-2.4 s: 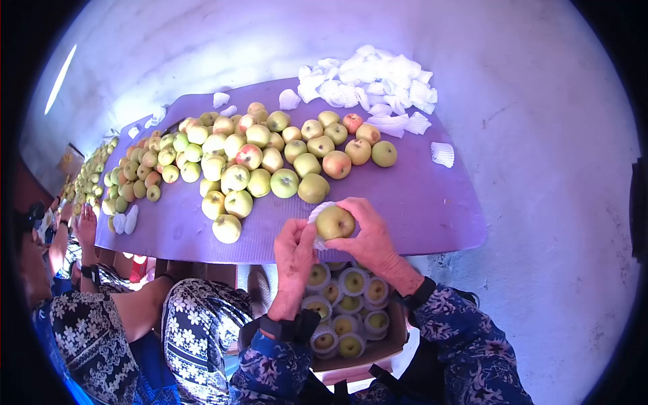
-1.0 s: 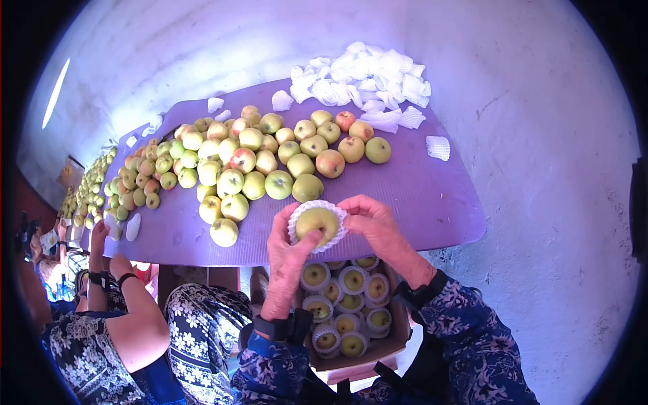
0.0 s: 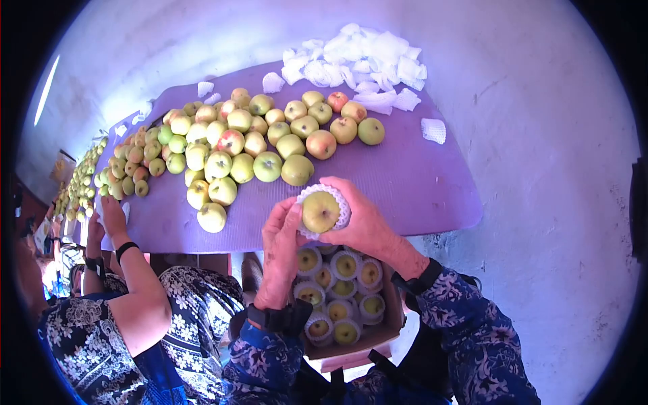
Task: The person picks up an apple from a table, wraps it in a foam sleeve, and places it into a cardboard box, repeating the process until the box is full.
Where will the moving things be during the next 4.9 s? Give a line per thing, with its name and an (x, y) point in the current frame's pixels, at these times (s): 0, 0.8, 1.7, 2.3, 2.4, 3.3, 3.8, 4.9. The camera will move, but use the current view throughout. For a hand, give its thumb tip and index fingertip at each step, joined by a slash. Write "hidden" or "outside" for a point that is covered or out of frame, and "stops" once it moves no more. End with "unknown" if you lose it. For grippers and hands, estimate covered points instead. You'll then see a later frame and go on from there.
yellow-green apple: (320, 212) (316, 219) (375, 314) (371, 321) stops
white foam sleeve: (323, 212) (319, 219) (375, 314) (372, 322) stops
left hand: (295, 206)/(300, 200) (314, 222)/(305, 201) (342, 294)/(331, 288) (354, 338)/(353, 336) (355, 336)/(353, 335) (347, 342)/(352, 337) (342, 339)/(351, 333) (345, 331)/(354, 325)
right hand: (321, 237)/(325, 181) (319, 240)/(318, 195) (376, 325)/(371, 296) (371, 328)/(375, 308) (370, 328)/(377, 309) (367, 330)/(379, 313) (366, 330)/(379, 313) (374, 320)/(375, 312)

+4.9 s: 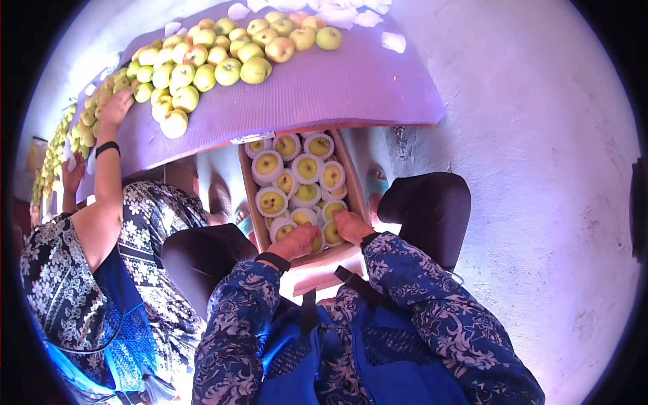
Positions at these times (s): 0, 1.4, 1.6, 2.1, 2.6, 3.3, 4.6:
white foam sleeve: (394, 42) (394, 42) (394, 42) (394, 42) (394, 42) (383, 35) (298, 124)
left hand: (308, 241)/(317, 235) (312, 243)/(304, 216) (313, 245)/(306, 215) (281, 142)/(282, 128) (286, 121)/(287, 117) (289, 120)/(289, 112) (288, 118)/(282, 112)
right hand: (337, 228)/(338, 221) (329, 227)/(326, 221) (323, 229)/(324, 227) (322, 194)/(322, 175) (376, 60)/(378, 55) (385, 46)/(390, 35) (304, 117)/(309, 110)

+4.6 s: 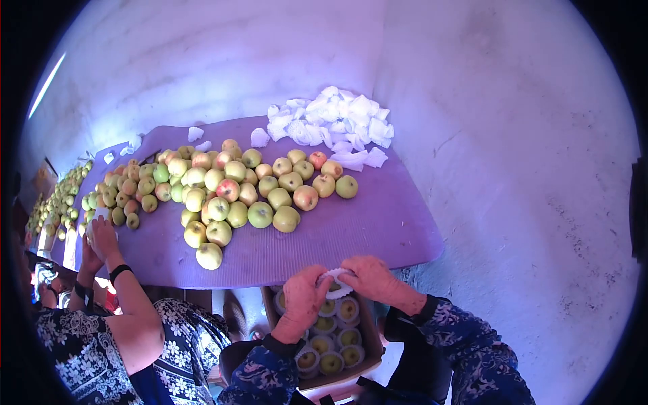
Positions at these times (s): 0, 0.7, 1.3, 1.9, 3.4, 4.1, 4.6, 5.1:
yellow-green apple with dark spots: (287, 219) (287, 219) (285, 220) (333, 226) (320, 257) (317, 249) stops
white foam sleeve: (337, 282) (331, 309) (325, 305) (305, 264) (307, 260) (317, 243) stops
left hand: (330, 279)/(324, 272) (328, 300)/(320, 297) (321, 297)/(316, 294) (296, 258)/(290, 255) (299, 248)/(298, 247) (319, 256)/(306, 234) (321, 259)/(307, 235) (321, 257)/(305, 240)
right hand: (343, 277)/(345, 270) (313, 241)/(321, 225) (280, 234)/(286, 209) (339, 235)/(336, 210) (325, 279)/(319, 240) (326, 265)/(329, 229) (334, 253)/(331, 237) (336, 258)/(337, 234)

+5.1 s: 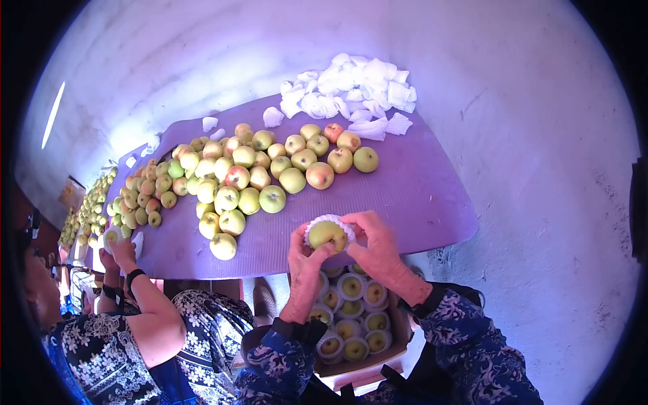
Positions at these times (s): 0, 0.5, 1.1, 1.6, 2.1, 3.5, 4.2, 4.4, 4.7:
yellow-green apple with dark spots: (327, 237) (330, 235) (327, 241) (333, 232) (307, 248) (322, 250) (311, 253) (306, 251) (319, 257)
white foam sleeve: (329, 233) (331, 231) (327, 239) (331, 230) (307, 248) (321, 251) (310, 254) (306, 251) (318, 258)
left hand: (330, 244)/(314, 224) (324, 241)/(314, 225) (299, 238)/(299, 234) (311, 244)/(303, 236) (306, 246)/(302, 225) (320, 244)/(321, 235) (308, 243)/(311, 235) (304, 244)/(302, 231) (319, 254)/(313, 234)
right hand: (347, 245)/(346, 217) (331, 253)/(337, 216) (327, 254)/(334, 216) (332, 249)/(339, 209) (326, 256)/(323, 223) (321, 281)/(320, 215) (308, 278)/(317, 219) (318, 269)/(331, 214) (322, 276)/(328, 240)

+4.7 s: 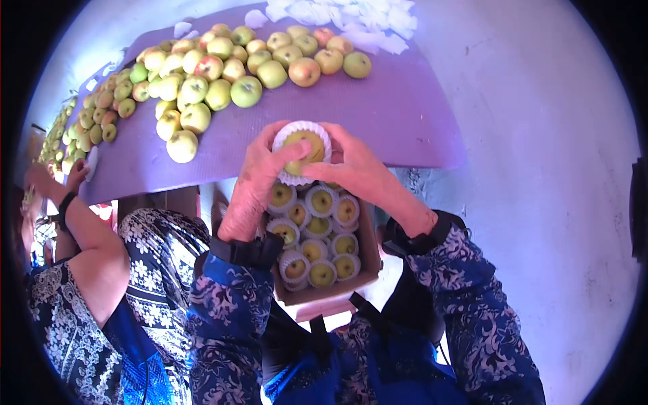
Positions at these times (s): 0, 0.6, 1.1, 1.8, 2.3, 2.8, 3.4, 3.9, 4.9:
yellow-green apple with dark spots: (303, 151) (344, 229) (403, 234) (366, 255) (331, 253) (357, 246) stops
white foam sleeve: (302, 152) (343, 229) (403, 234) (366, 255) (330, 253) (356, 246) stops
left hand: (305, 144)/(295, 126) (295, 210)/(291, 193) (298, 275)/(295, 265) (363, 259)/(357, 241) (335, 255)/(328, 240) (362, 249)/(352, 234) (357, 241)/(350, 232) (360, 243)/(349, 233) (357, 258)/(346, 228)
right hand: (308, 170)/(315, 132) (348, 239)/(355, 210) (407, 245)/(411, 229) (369, 259)/(375, 242) (342, 277)/(362, 253) (342, 300)/(344, 292) (342, 299)/(343, 288) (341, 298)/(342, 287) (337, 297)/(335, 286)

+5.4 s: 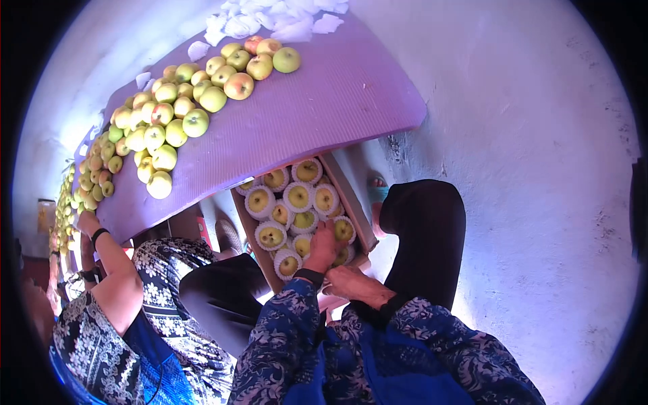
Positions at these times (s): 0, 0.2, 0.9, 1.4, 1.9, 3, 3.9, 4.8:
left hand: (345, 245)/(331, 221) (341, 242)/(326, 223) (213, 160)/(224, 156) (199, 169)/(209, 163) (195, 178)/(206, 172) (176, 189)/(188, 181) (235, 204)/(245, 200) (337, 347)/(357, 334)
right hand: (326, 291)/(326, 281) (336, 270)/(333, 264) (342, 202)/(342, 196) (391, 349)/(397, 329) (438, 348)/(435, 349) (443, 379)/(442, 379) (286, 332)/(294, 334) (288, 130)/(284, 130)

